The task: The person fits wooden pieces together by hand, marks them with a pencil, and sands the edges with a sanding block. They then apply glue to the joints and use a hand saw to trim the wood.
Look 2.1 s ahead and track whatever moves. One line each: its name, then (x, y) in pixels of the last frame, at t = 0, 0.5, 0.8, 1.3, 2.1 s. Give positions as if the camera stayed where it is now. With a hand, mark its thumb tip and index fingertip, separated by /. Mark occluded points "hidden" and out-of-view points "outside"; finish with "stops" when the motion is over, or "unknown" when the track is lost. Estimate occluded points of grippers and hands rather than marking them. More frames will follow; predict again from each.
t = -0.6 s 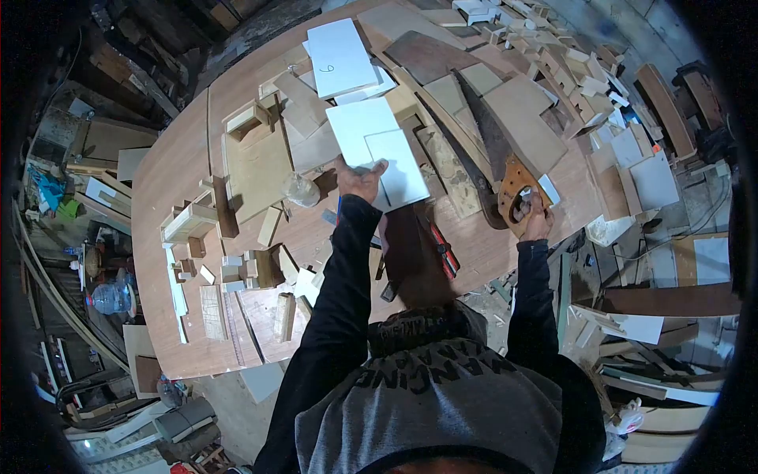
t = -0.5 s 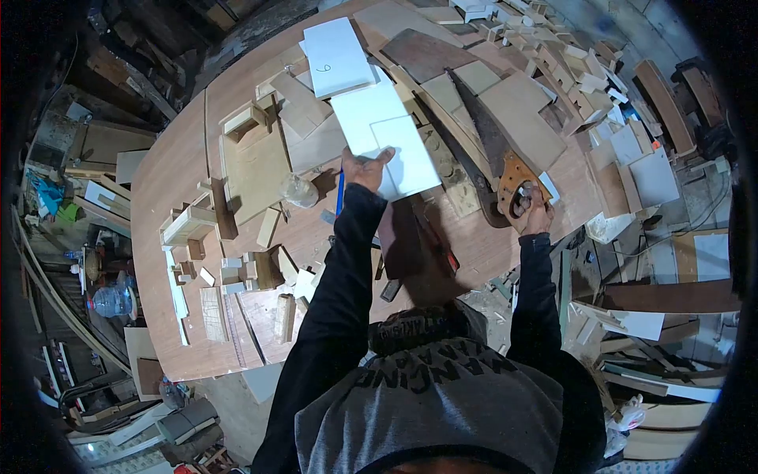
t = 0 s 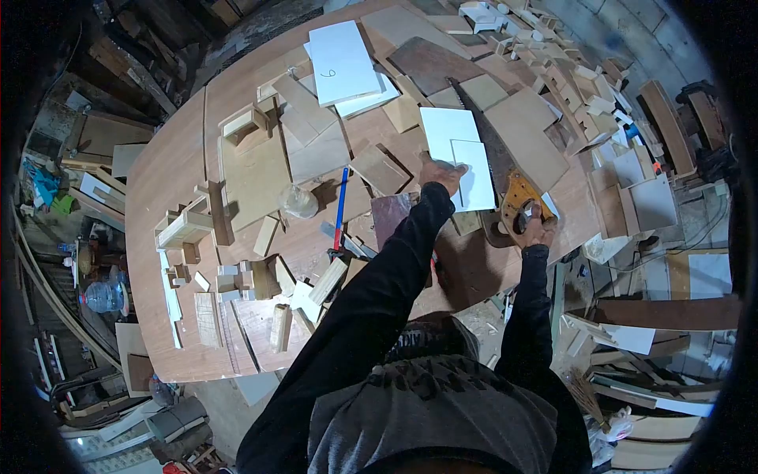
reddish-brown sanding block: (392, 222) (396, 218) (399, 216) (378, 208) (394, 194)
left hand: (463, 168)/(430, 150) (422, 207)/(395, 184) (413, 229)/(376, 198) (342, 179)/(336, 167) (378, 203)/(359, 195)
right hand: (528, 208)/(535, 205) (533, 203)/(543, 211) (536, 208)/(555, 210) (495, 223)/(500, 208) (393, 242)/(419, 201)

